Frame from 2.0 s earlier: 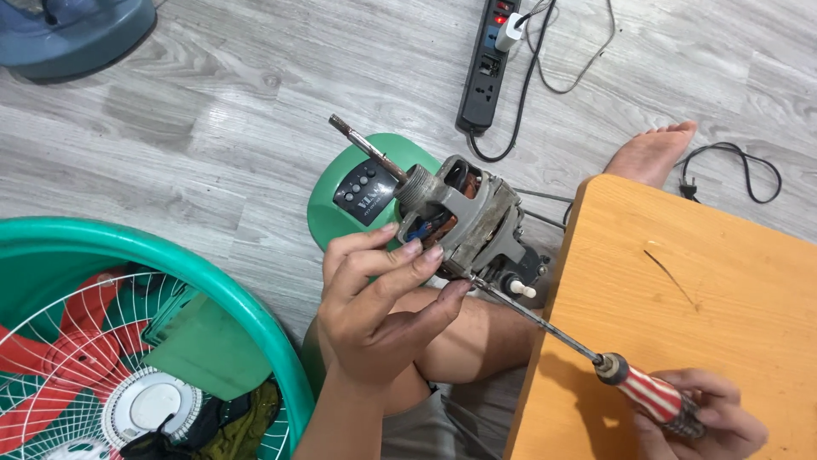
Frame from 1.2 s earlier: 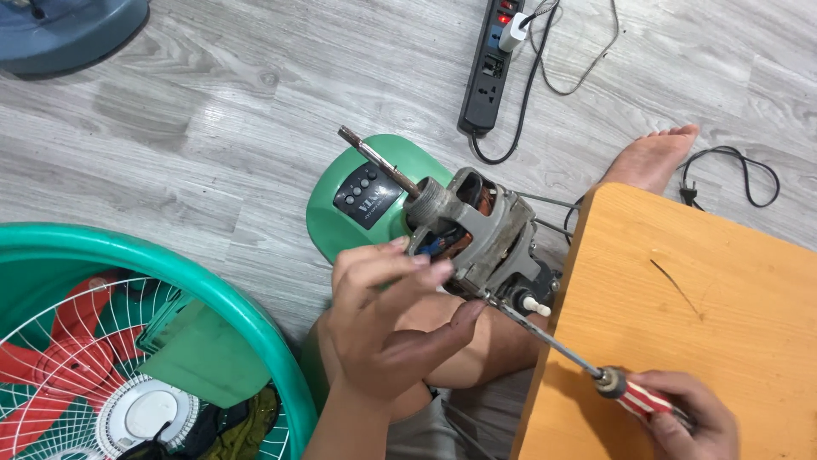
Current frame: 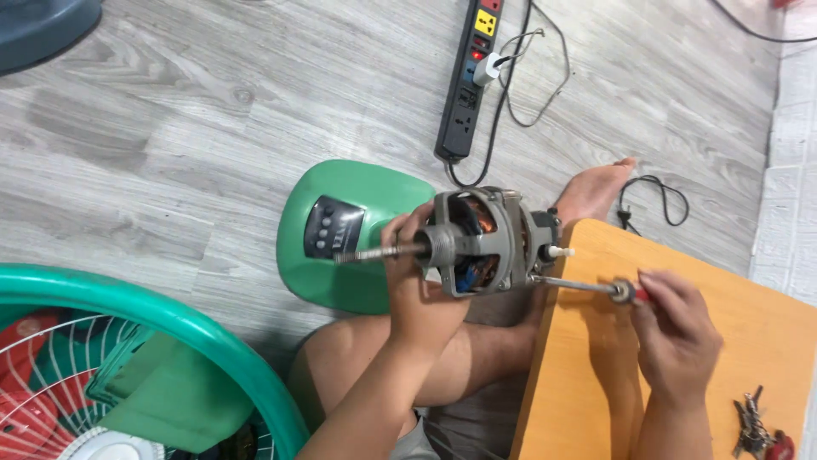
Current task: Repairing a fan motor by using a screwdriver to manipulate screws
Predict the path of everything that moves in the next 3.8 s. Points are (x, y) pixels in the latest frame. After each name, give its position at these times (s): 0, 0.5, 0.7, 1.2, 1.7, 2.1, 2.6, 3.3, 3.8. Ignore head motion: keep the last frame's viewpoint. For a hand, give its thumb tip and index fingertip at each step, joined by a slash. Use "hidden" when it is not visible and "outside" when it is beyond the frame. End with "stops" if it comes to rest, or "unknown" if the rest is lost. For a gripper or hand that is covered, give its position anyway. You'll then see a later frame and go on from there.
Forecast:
fan motor on green stand: (483, 243) (497, 245) (499, 246) (491, 245) (479, 247) (458, 239) (457, 227) (454, 219) (451, 220)
screwdriver with red and white handle: (620, 291) (617, 266) (621, 265) (642, 271) (624, 266) (621, 260) (612, 246) (609, 248) (605, 251)
left hand: (484, 260)/(447, 207) (519, 325)/(452, 203) (513, 311)/(460, 209) (511, 314)/(454, 206) (493, 308)/(435, 205) (468, 303)/(405, 203) (464, 292)/(401, 184) (459, 289)/(399, 173) (457, 291)/(395, 171)
right hand: (631, 301)/(641, 280) (615, 273)/(646, 252) (629, 272)/(657, 239) (685, 253)/(705, 230) (721, 256)/(687, 242) (744, 258)/(673, 223) (721, 256)/(695, 209) (743, 247)/(681, 223) (747, 250)/(678, 232)

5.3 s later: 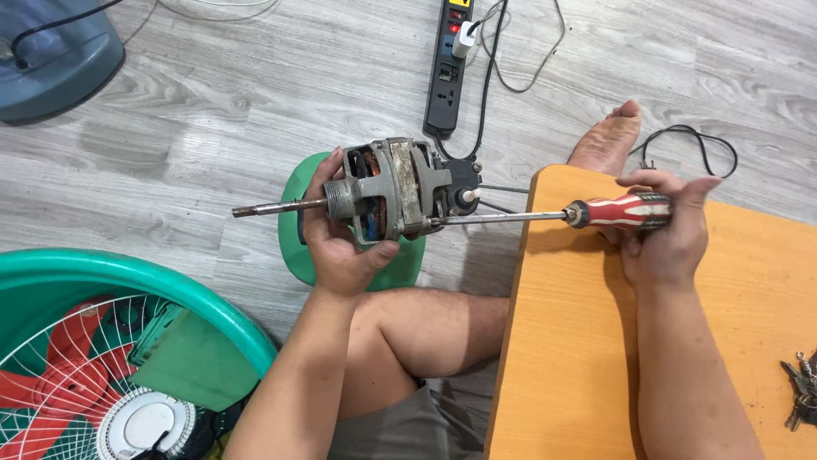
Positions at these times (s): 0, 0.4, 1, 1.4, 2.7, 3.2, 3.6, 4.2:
fan motor on green stand: (388, 189) (388, 189) (392, 189) (387, 191) (396, 193) (347, 216) (342, 237) (339, 244)
screwdriver with red and white handle: (569, 215) (563, 206) (558, 221) (556, 223) (699, 198) (589, 189) (542, 158) (581, 155)
left hand: (395, 250)/(338, 155) (393, 254)/(336, 155) (372, 256)/(331, 148) (373, 257)/(327, 152) (350, 240)/(358, 162) (301, 242)/(326, 159) (283, 254)/(333, 173) (249, 217)/(326, 151)
right hand: (725, 185)/(631, 182) (674, 182)/(653, 149) (634, 181)/(592, 207) (631, 184)/(590, 214) (713, 167)/(671, 185) (677, 172)/(636, 182) (607, 218)/(594, 180) (597, 238)/(578, 178)

